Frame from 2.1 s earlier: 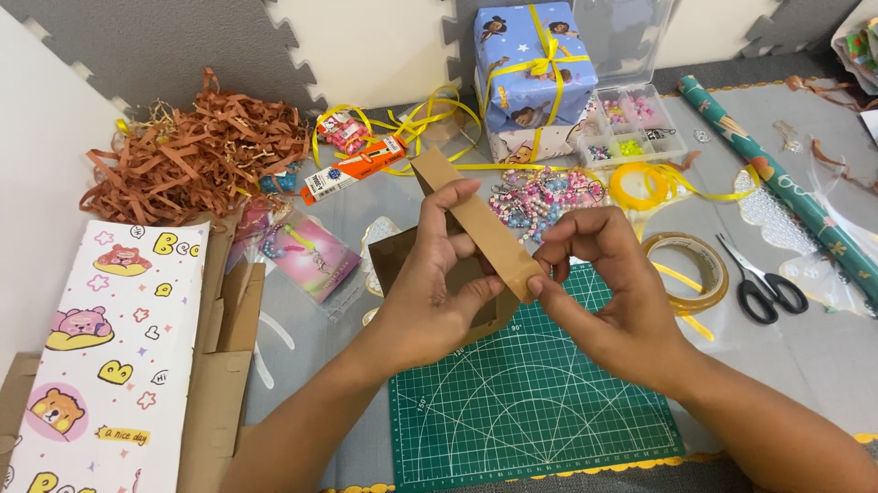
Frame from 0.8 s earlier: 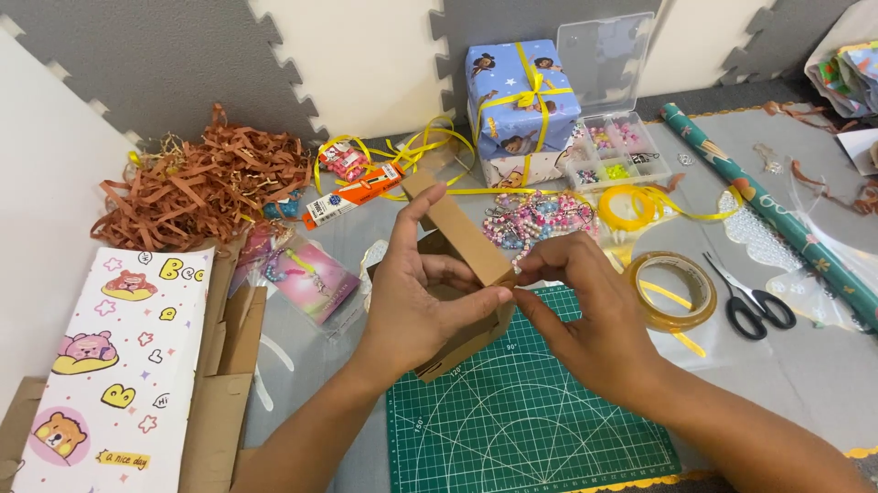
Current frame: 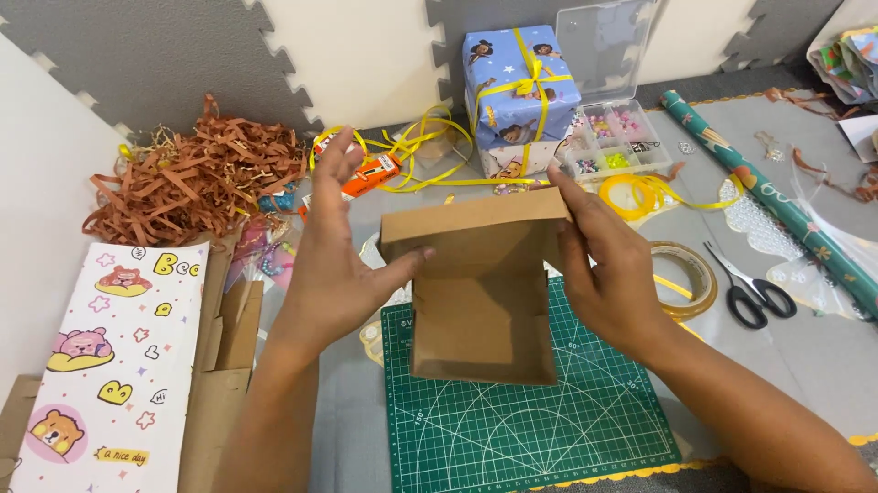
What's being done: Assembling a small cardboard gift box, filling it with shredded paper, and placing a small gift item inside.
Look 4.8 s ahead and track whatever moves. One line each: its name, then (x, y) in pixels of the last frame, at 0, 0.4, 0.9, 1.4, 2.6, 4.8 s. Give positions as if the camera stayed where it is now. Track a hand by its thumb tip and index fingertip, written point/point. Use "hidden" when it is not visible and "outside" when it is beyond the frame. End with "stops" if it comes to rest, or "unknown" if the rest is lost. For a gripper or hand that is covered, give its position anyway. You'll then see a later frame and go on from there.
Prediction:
small brown cardboard box: (480, 290) (496, 294) (495, 300) (498, 308) (470, 313) (470, 313)
left hand: (429, 251)/(348, 132) (448, 244)/(415, 166) (437, 235)/(432, 168) (436, 228)/(464, 216) (303, 232)/(326, 226) (303, 249)/(298, 246)
right hand: (566, 225)/(554, 171) (558, 218)/(569, 193) (559, 216)/(568, 184) (538, 229)/(518, 210) (478, 259)/(497, 205) unknown

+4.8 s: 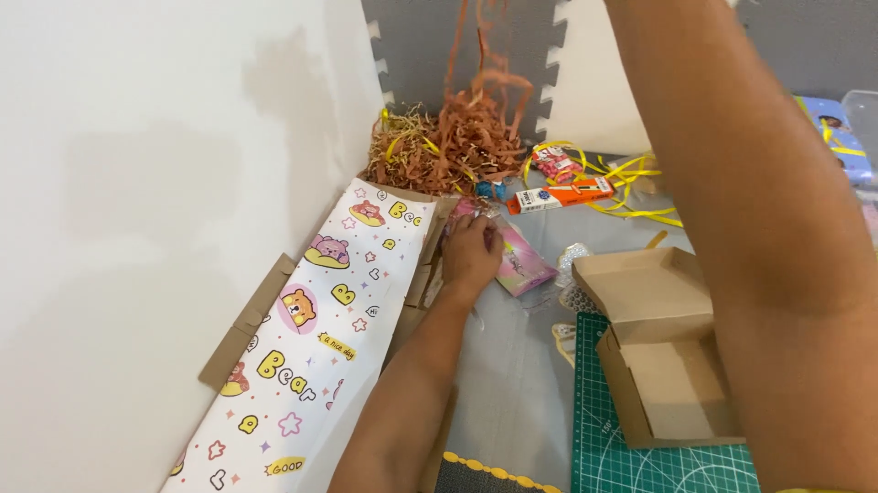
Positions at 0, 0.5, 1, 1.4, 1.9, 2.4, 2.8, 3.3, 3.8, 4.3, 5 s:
small brown cardboard box: (665, 349) (665, 349) (665, 349) (665, 349) (665, 349) (665, 349) (665, 349) (677, 352) (710, 384) outside outside
bunch of brown shredded paper: hidden hidden hidden (543, 192) (553, 182) (762, 129) (845, 164) outside outside (799, 349) (790, 351)
left hand: (499, 234)/(492, 231) (522, 216)/(466, 191) (498, 205)/(505, 208) (513, 220)/(513, 238) (489, 212)/(486, 191) (463, 210)/(474, 209) (536, 251)/(524, 214) (605, 263)/(590, 294) (658, 270)/(603, 240) (821, 374)/(836, 312) (777, 383)/(781, 289)

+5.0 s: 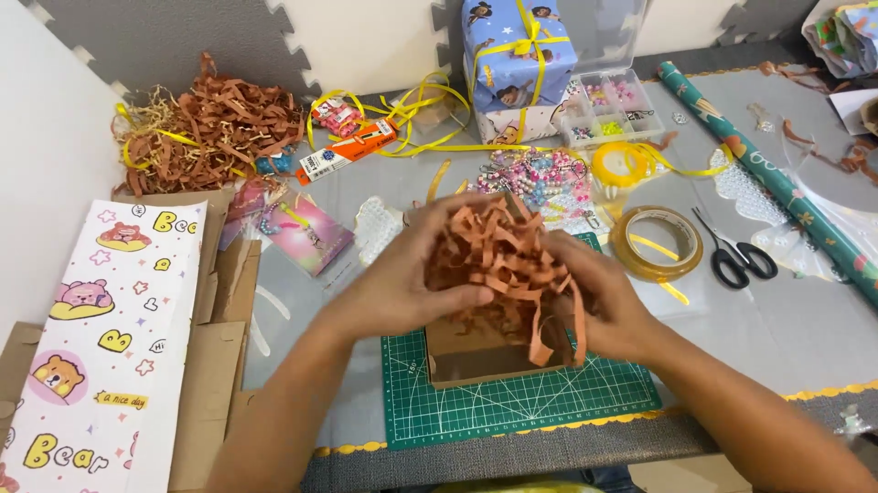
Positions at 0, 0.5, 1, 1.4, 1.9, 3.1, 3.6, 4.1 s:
bunch of brown shredded paper: (501, 263) (481, 245) (498, 273) (481, 269) (492, 267) (540, 264) (537, 270) (532, 269)
left hand: (479, 302)/(478, 209) (378, 220)/(399, 203) (499, 290)/(481, 217) (419, 226)/(435, 211) (497, 251)/(493, 219) (507, 313)/(486, 297) (476, 276)/(493, 271) (465, 237)/(465, 241)
right hand: (538, 284)/(519, 242) (569, 237)/(568, 220) (545, 282)/(537, 261) (556, 252)/(564, 218) (509, 314)/(528, 223) (582, 228)/(579, 219) (569, 236)/(570, 224) (568, 233)/(566, 218)

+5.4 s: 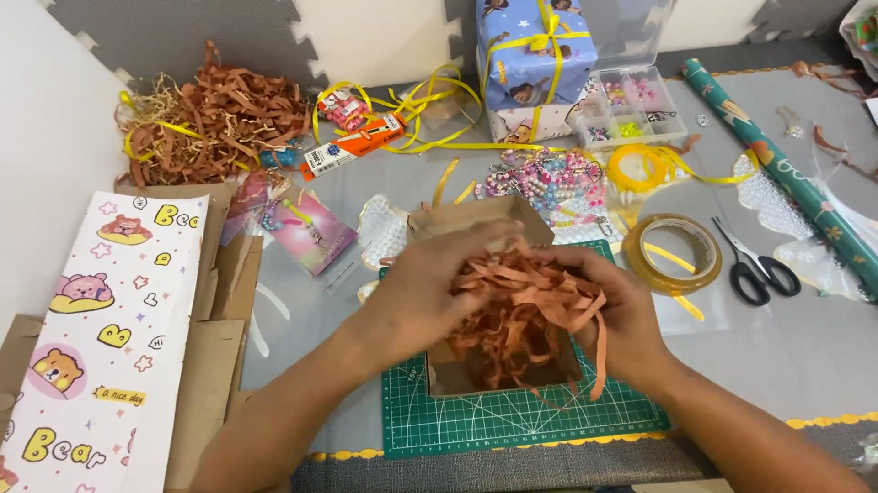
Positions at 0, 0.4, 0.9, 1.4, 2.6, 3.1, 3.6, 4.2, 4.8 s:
bunch of brown shredded paper: (524, 304) (521, 279) (523, 271) (481, 318) (464, 264) (474, 292) (492, 285) (471, 271) (492, 249)
left hand: (483, 296)/(517, 231) (454, 283)/(460, 242) (463, 287)/(474, 243) (419, 368)/(457, 266) (398, 248)/(420, 215) (439, 272)/(460, 228) (484, 301)/(489, 211) (448, 265)/(456, 249) (403, 253)/(420, 217)
right hand: (559, 310)/(542, 254) (577, 295)/(570, 229) (538, 216)/(559, 212) (535, 303)/(494, 268) (502, 259)/(504, 232) (510, 279)/(506, 255) (523, 267)/(529, 245) (511, 336)/(507, 231) (574, 236)/(588, 212)

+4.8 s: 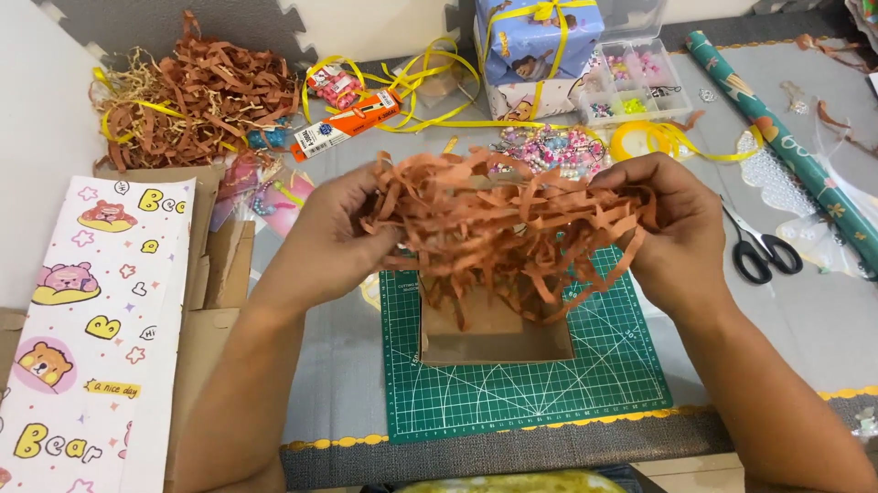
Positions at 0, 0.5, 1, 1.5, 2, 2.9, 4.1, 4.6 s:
bunch of brown shredded paper: (501, 230) (494, 280) (495, 299) (489, 297) (501, 303) (485, 307) (488, 302) (491, 303)
left hand: (408, 235)/(426, 197) (450, 318)/(449, 226) (467, 312)/(488, 251) (464, 317)/(497, 226) (466, 313)/(495, 274) (389, 239)/(449, 209) (474, 238)/(476, 215) (429, 283)/(478, 265)
right hand: (585, 215)/(600, 190) (530, 310)/(534, 249) (540, 241)/(546, 233) (529, 259)/(528, 230) (580, 279)/(579, 263) (572, 270)/(541, 259) (536, 278)/(529, 267) (568, 262)/(553, 247)

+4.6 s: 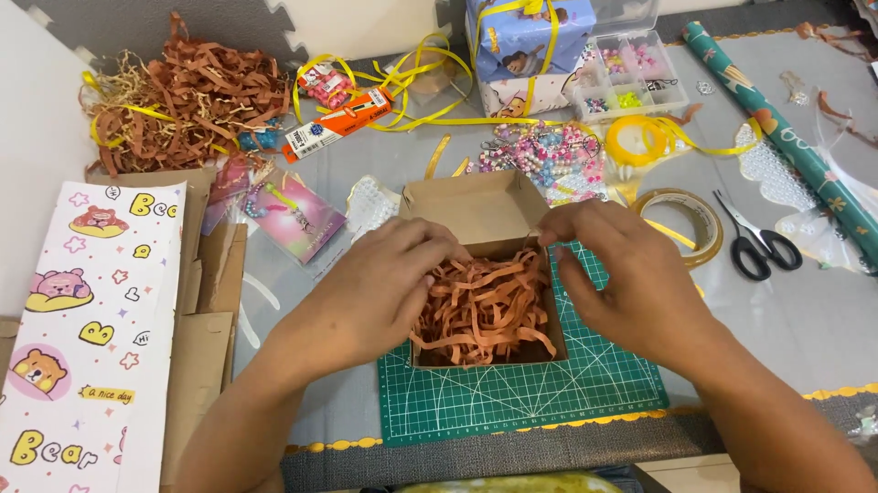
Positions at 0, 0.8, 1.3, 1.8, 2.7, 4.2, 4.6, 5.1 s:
small brown cardboard box: (483, 270) (483, 270) (483, 270) (483, 270) (483, 270) (477, 271) (461, 257) (444, 241)
bunch of brown shredded paper: (483, 307) (478, 297) (488, 307) (492, 308) (478, 308) (474, 315) (461, 296) (449, 267)
left hand: (420, 287)/(470, 267) (435, 308)/(451, 250) (447, 310)/(450, 286) (461, 320)/(473, 305) (432, 310)/(445, 293) (409, 240)/(402, 227) (395, 227)/(390, 186) (262, 196)/(280, 167)
right hand: (561, 264)/(546, 249) (552, 278)/(536, 272) (546, 314)/(548, 289) (535, 279)/(519, 265) (516, 325)/(506, 293) (519, 276)/(504, 278) (507, 347)/(498, 320) (493, 318)/(480, 288)

